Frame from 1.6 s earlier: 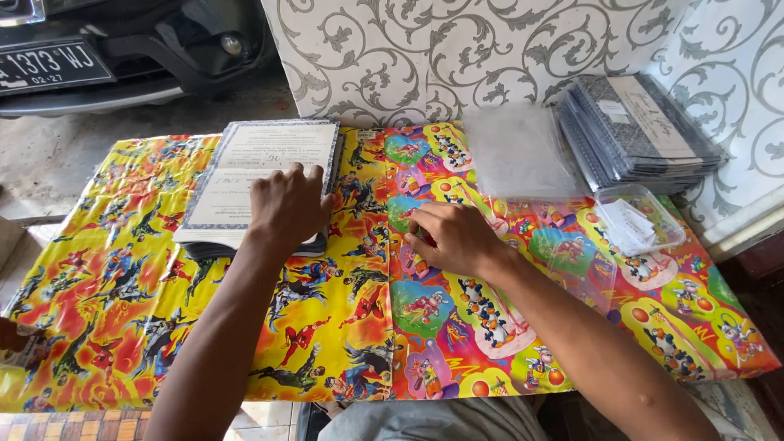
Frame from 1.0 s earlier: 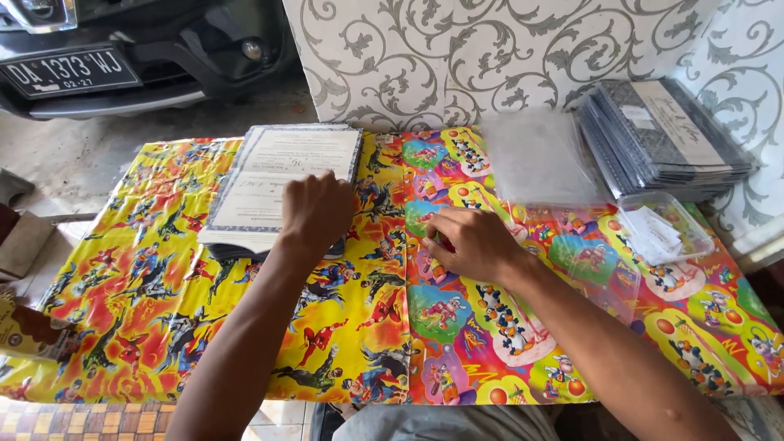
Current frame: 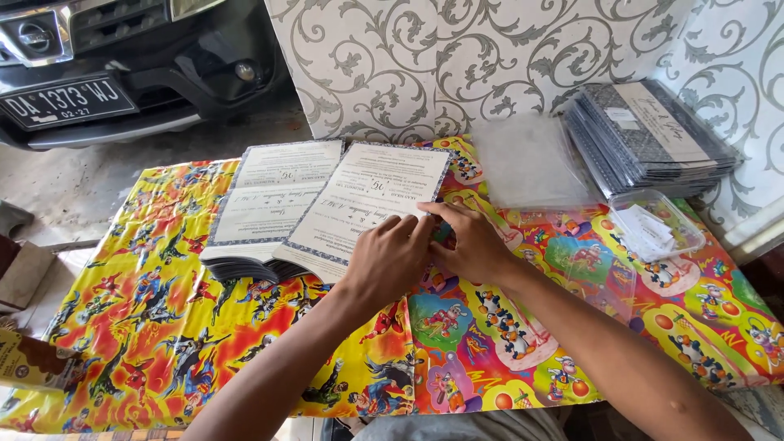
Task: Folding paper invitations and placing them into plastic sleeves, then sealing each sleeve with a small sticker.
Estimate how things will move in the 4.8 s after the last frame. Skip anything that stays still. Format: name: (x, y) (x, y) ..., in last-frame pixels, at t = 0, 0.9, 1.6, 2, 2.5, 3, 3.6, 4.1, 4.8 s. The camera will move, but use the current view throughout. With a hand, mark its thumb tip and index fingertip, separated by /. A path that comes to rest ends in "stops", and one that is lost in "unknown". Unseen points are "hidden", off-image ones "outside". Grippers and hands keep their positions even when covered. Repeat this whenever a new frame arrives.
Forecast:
cream paper invitation with navy border: (370, 208) (434, 235) (447, 248) (440, 246) (440, 235) (448, 257) (450, 300) (376, 184) (405, 181)
left hand: (426, 245)/(428, 225) (397, 213)/(377, 179) (413, 239)/(396, 209) (420, 241)/(399, 194) (373, 213)/(370, 162) (378, 201)/(361, 170) (396, 215)/(396, 213) (298, 164)/(282, 150) (350, 193)/(359, 177)
right hand: (429, 241)/(417, 202) (465, 212)/(458, 186) (467, 211)/(460, 189) (475, 201)/(461, 189) (486, 191)/(474, 172) (481, 200)/(466, 176) (454, 223)/(431, 216) (461, 201)/(453, 175) (467, 202)/(462, 168)

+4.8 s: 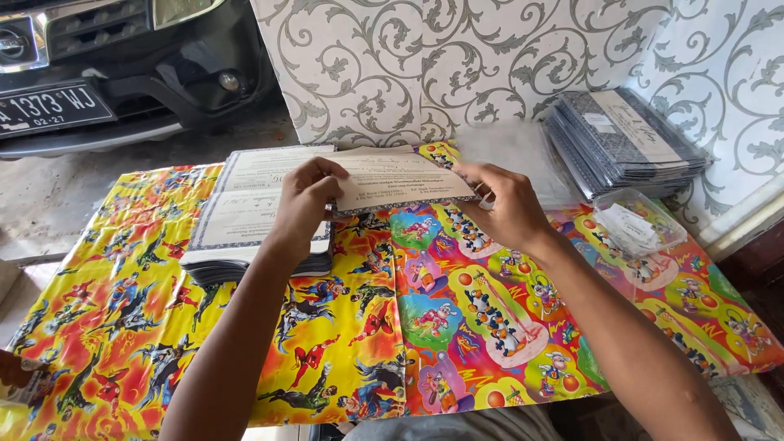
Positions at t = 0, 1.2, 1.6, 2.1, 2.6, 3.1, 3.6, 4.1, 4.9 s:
cream paper invitation with navy border: (394, 179) (416, 216) (418, 215) (415, 213) (418, 230) (414, 236) (409, 238) (408, 234) (410, 230)
left hand: (339, 191)/(348, 175) (368, 249)/(369, 217) (369, 220)/(368, 204) (362, 215)/(359, 165) (403, 253)/(391, 202) (409, 272)/(398, 222) (386, 276)/(378, 230) (396, 274)/(389, 237) (385, 278)/(384, 232)
right hand: (456, 200)/(450, 166) (463, 227)/(460, 206) (460, 230)/(454, 212) (468, 197)/(474, 152) (443, 220)/(445, 192) (433, 238)/(437, 208) (425, 254)/(432, 229) (418, 259)/(424, 241) (414, 263)/(423, 250)

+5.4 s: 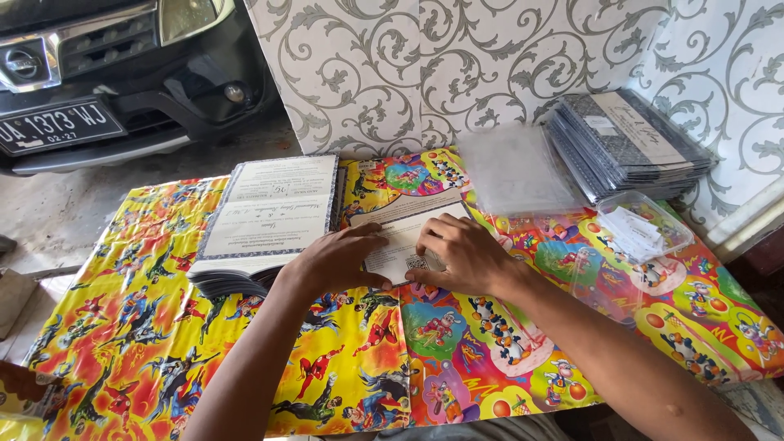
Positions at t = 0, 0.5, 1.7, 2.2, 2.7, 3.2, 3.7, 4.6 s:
cream paper invitation with navy border: (413, 243) (413, 246) (421, 251) (428, 252) stops
right hand: (405, 278)/(424, 257) (403, 283)/(425, 261) (401, 287)/(416, 279) (394, 293)/(415, 277) (393, 293)/(415, 277) (393, 291)/(416, 276) (387, 293)/(411, 277) (389, 295)/(409, 287)

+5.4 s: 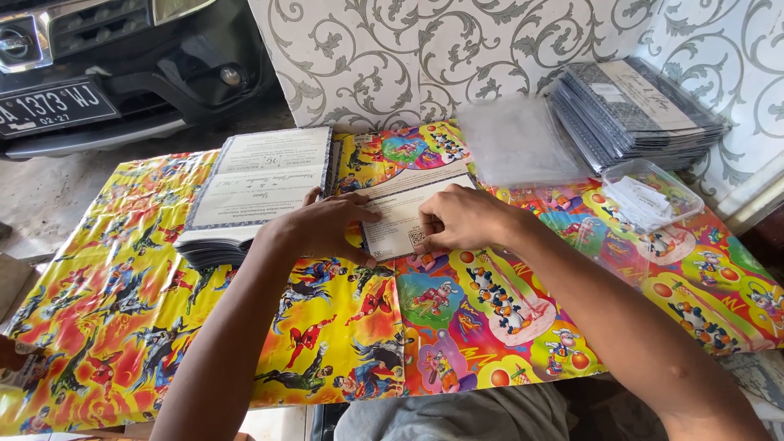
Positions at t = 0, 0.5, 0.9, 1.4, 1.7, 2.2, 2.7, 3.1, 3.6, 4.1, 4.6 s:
right hand: (415, 252)/(438, 245) (447, 242)/(468, 234) (455, 241)/(476, 231) (494, 235)/(508, 225) (502, 232)/(515, 225) (462, 233)/(488, 228) (382, 255)/(414, 248) (375, 258)/(405, 251) (379, 256)/(407, 255) (416, 244)/(448, 243) (464, 228)/(497, 224)

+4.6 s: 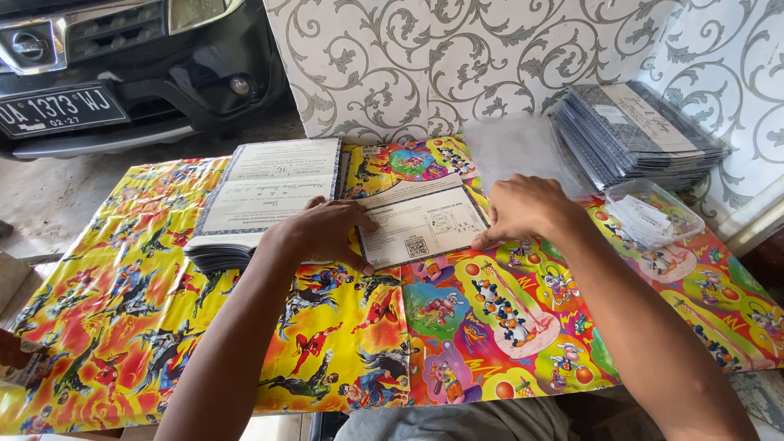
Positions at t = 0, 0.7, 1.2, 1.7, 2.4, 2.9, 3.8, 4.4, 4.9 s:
cream paper invitation with navy border: (420, 224) (420, 225) (420, 224) (422, 228) (418, 238) (419, 241) (445, 264) stops
left hand: (384, 274)/(376, 228) (382, 274)/(374, 227) (383, 274)/(376, 228) (380, 237)/(375, 201) (383, 239)/(375, 219) (369, 234)/(363, 230) (376, 268)/(364, 259) stops
right hand: (471, 241)/(503, 237) (486, 236)/(506, 235) (381, 256)/(406, 252) (377, 265)/(395, 225) (382, 275)/(404, 196) (387, 273)/(409, 221) (405, 242)/(433, 241) (389, 251)/(420, 242) (384, 258)/(419, 245)

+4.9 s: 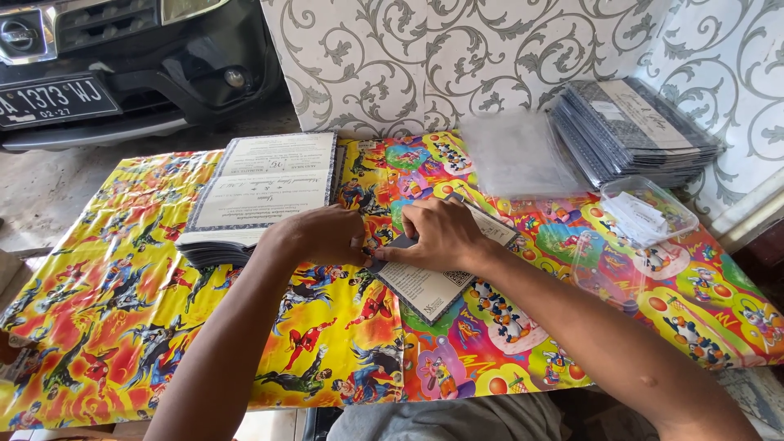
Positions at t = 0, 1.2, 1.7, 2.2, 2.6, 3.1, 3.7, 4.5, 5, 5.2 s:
right hand: (379, 254)/(414, 241) (372, 260)/(415, 241) (371, 258)/(413, 241) (377, 251)/(405, 245) (394, 232)/(415, 231) (437, 203)/(450, 205) (450, 192)/(469, 193) (464, 191)/(467, 191) (392, 247)/(392, 242) (393, 248)/(389, 247)

